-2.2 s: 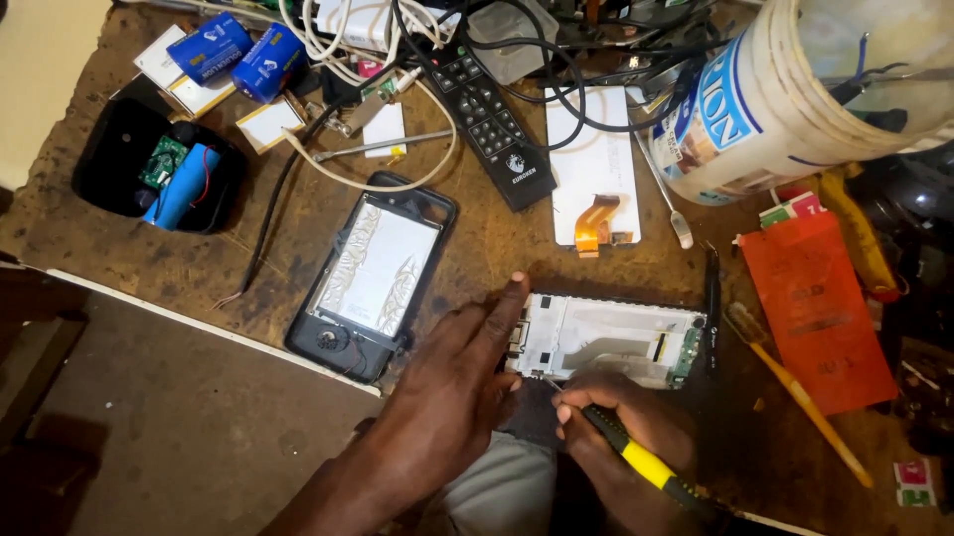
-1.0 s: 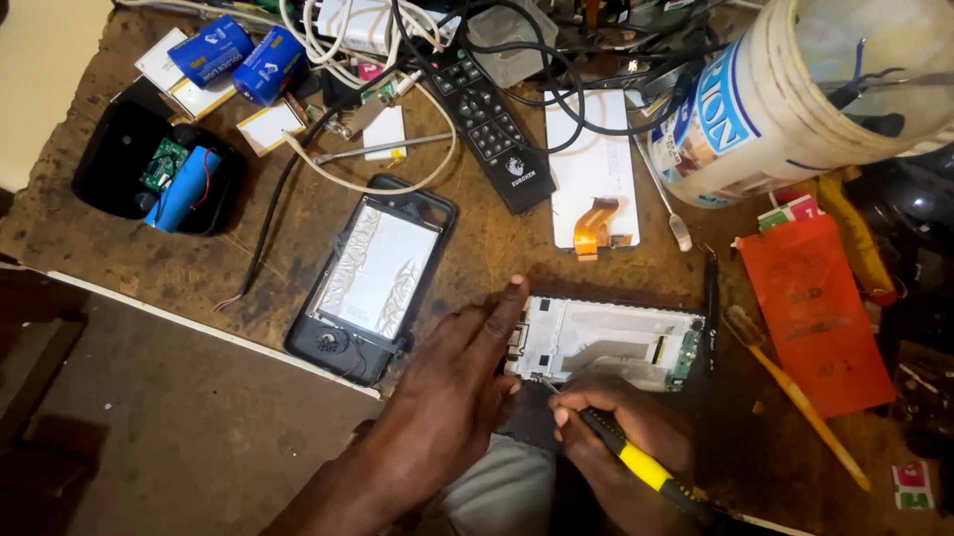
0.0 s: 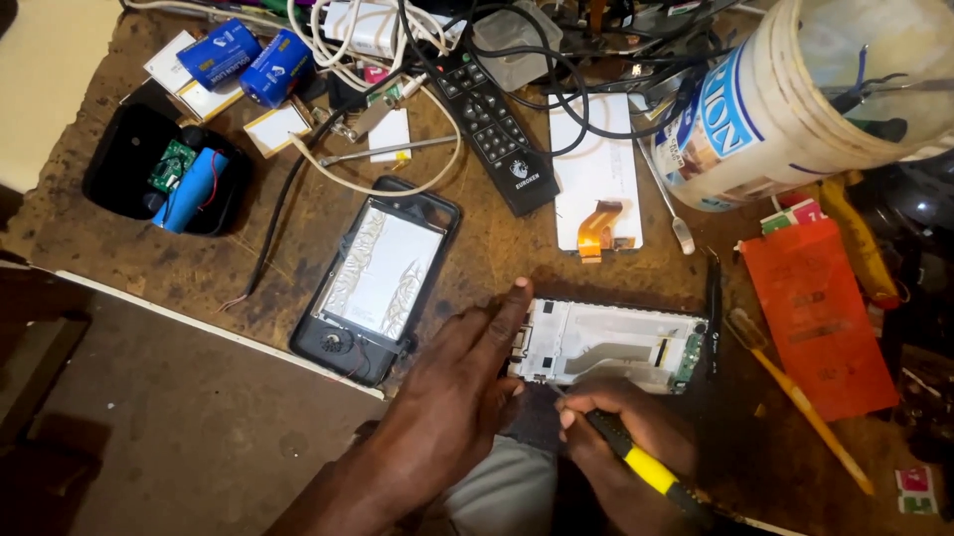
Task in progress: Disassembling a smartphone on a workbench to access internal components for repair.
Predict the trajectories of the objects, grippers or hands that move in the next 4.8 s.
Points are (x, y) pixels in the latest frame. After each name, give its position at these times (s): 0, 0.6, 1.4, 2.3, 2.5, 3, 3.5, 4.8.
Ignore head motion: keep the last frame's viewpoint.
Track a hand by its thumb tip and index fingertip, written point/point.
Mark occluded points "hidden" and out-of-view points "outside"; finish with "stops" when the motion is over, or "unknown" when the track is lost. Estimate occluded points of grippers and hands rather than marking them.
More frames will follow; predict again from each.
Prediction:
yellow and black screwdriver: (642, 465) (636, 468) (633, 469) (673, 474) (750, 433) (757, 458) (716, 474) (786, 423)
silver smartphone midframe: (611, 347) (610, 347) (606, 346) (608, 352) (616, 362) (621, 371) (588, 382) (598, 383)
left hand: (519, 386)/(519, 283) (517, 386)/(519, 283) (516, 383)/(518, 281) (509, 386)/(513, 291) (508, 383)/(519, 304) (505, 404)/(535, 354) (550, 471)/(526, 331) (567, 465)/(523, 331)
right hand: (567, 404)/(566, 405) (563, 409)/(560, 407) (561, 412)/(561, 403) (631, 403)/(627, 378) (704, 374)/(733, 334) (712, 390)/(705, 369) (683, 431)/(672, 391) (722, 384)/(700, 381)

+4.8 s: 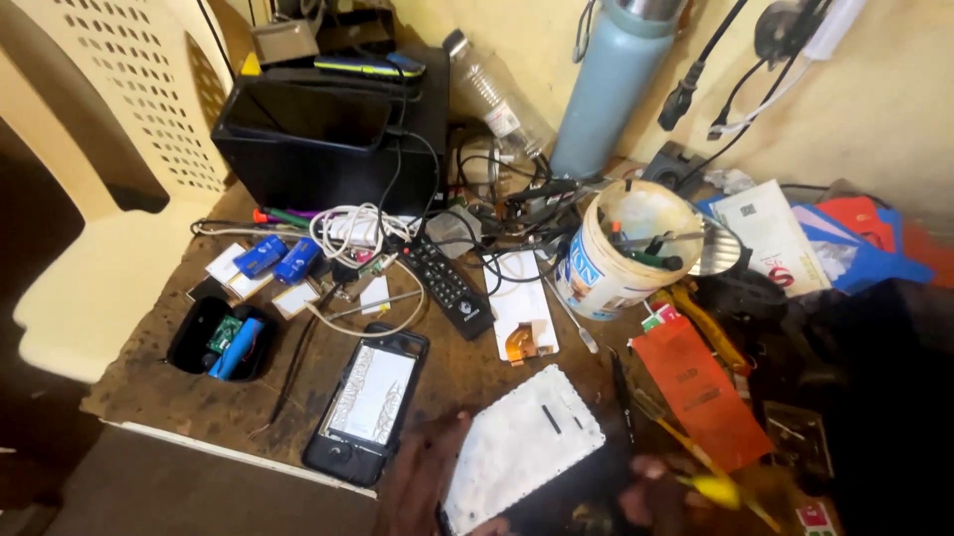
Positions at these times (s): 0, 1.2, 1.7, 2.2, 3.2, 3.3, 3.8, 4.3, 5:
yellow and black screwdriver: (710, 487) (579, 394) stops
silver smartphone midframe: (522, 450) (447, 393) (395, 393) (385, 378) (399, 374) (393, 374) (400, 374) stops
left hand: (510, 516)/(468, 419) (453, 465)/(389, 392) (407, 455)/(336, 398) (406, 428)/(343, 379) (412, 424)/(356, 381) (406, 422)/(352, 379) (412, 427)/(353, 380) (410, 424)/(356, 378) (419, 422)/(362, 378)
right hand: (653, 461)/(642, 464) (527, 481)/(515, 484) (421, 473)/(411, 449) (392, 392)/(400, 400) (300, 157)/(325, 115) (307, 161)/(326, 113) (304, 162)/(286, 94) (300, 160)/(296, 93) (286, 147)/(280, 79)

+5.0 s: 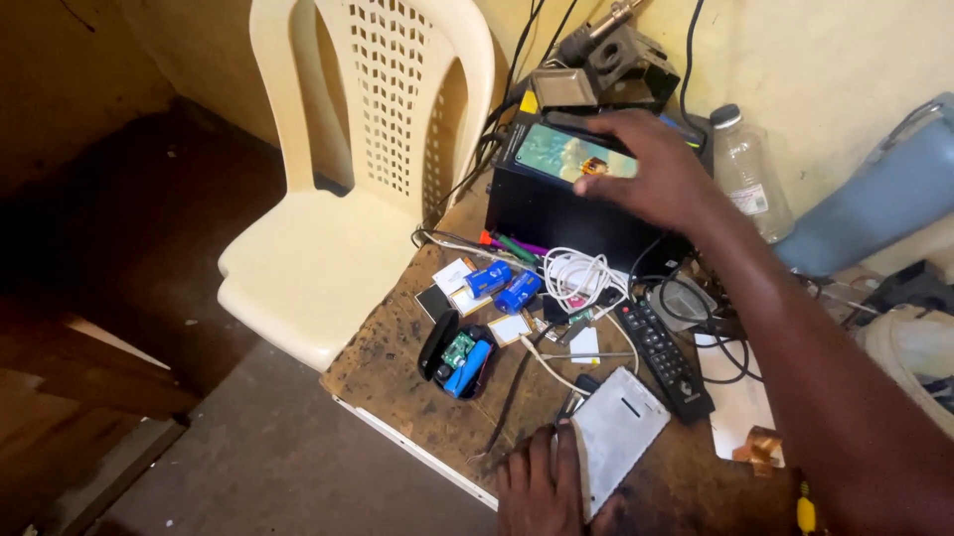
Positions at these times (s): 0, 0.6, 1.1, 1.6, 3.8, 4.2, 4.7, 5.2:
silver smartphone midframe: (617, 433) (620, 438) outside outside outside outside outside outside
left hand: (627, 493)/(565, 425) (628, 492)/(564, 424) outside/(674, 516) outside outside/(703, 524) outside/(688, 511) outside/(691, 513) outside/(677, 497)
right hand: (582, 194)/(588, 128) (661, 493)/(661, 472) outside/(769, 501) outside outside outside outside outside

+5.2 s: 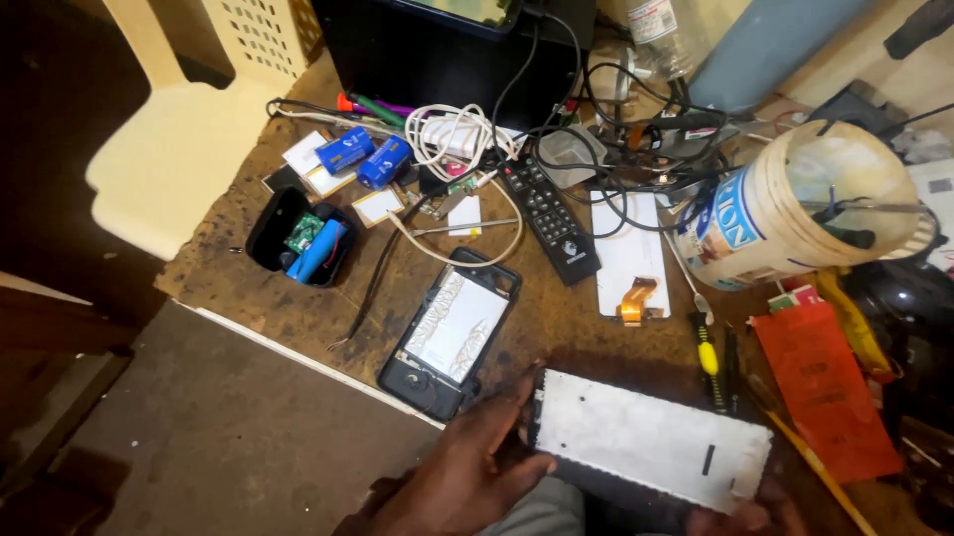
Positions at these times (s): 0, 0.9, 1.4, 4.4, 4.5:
silver smartphone midframe: (650, 439) (607, 429) (599, 428) (590, 454) (585, 425)
left hand: (552, 460)/(538, 357) (545, 467)/(523, 358) (551, 463)/(516, 357) (493, 446)/(549, 401) (502, 454)/(553, 414)
right hand: (759, 477)/(735, 476) (706, 476)/(699, 490) (717, 473)/(675, 478) unknown

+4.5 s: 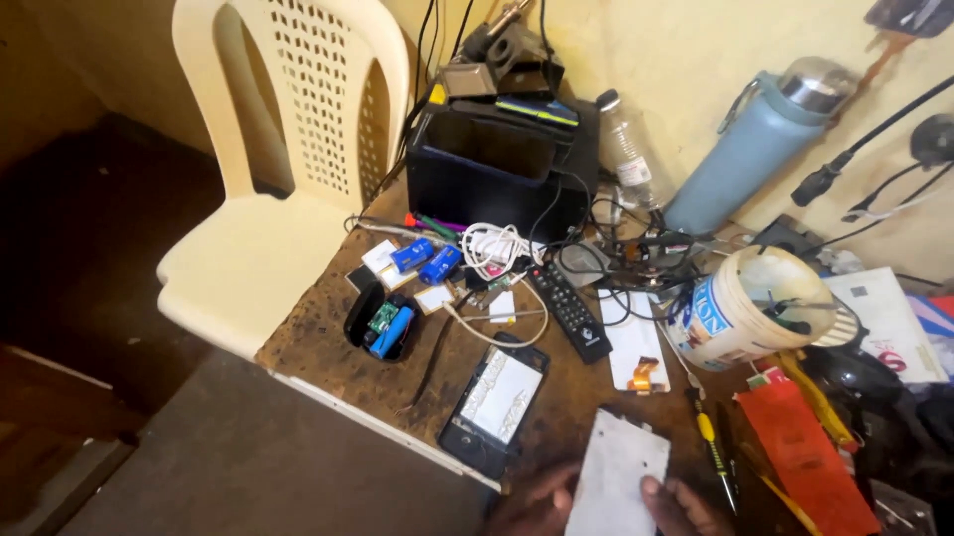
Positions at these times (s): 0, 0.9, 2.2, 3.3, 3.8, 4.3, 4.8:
silver smartphone midframe: (617, 479) (439, 367) (440, 372) (468, 399) (481, 400) (487, 401) (499, 394)
flat silver phone battery: (499, 395) (509, 395) (575, 408) (520, 407) (517, 414) (517, 414) hidden
beige USB cable: (517, 344) (517, 344) (517, 344) (517, 344) (523, 343) (527, 318) (515, 314)
left hand: (560, 492)/(593, 466) (410, 376)/(438, 357) (412, 386)/(432, 354) (447, 384)/(447, 352) (458, 391)/(467, 368) (450, 407)/(467, 365) (468, 400)/(472, 363)
right hand: (647, 474)/(635, 501) (504, 407)/(551, 373) (595, 410)/(603, 400) (532, 401)/(541, 394) (542, 348)/(531, 323) (536, 318)/(526, 315) (531, 321)/(528, 306)

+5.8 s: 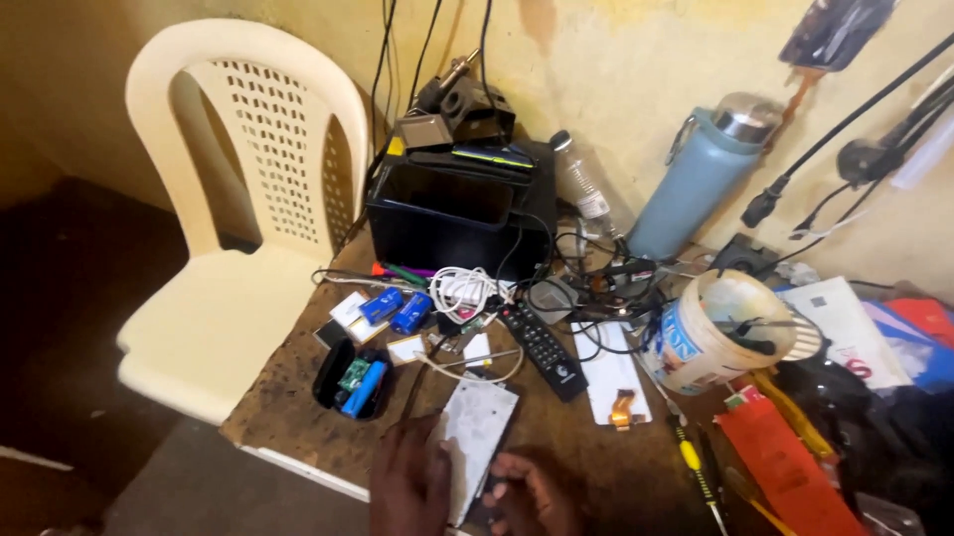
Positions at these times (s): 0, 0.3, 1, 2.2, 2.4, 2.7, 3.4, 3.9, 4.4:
black earbud charging case: (350, 378) (350, 378) (350, 378) (354, 395) (359, 393) (360, 393) (369, 388) (367, 391) (360, 393)
blue cylindrical battery: (364, 387) (364, 387) (364, 387) (362, 418) (367, 416) (366, 415) (380, 404) (378, 408) (387, 406)
left hand: (440, 448)/(438, 417) (444, 445)/(442, 417) (331, 397)/(311, 379) (329, 408)/(329, 382) (330, 409)/(330, 385) (329, 409)/(330, 384) (338, 416)/(330, 415) (340, 415)/(335, 411) (322, 408)/(326, 412)
right hand: (499, 482)/(499, 459) (501, 481)/(506, 455) (514, 479)/(513, 465) (385, 419)/(375, 410) (391, 417)/(376, 398) (405, 411)/(382, 395) (420, 394)/(409, 371) (402, 407)/(403, 397) (405, 391)/(403, 366)

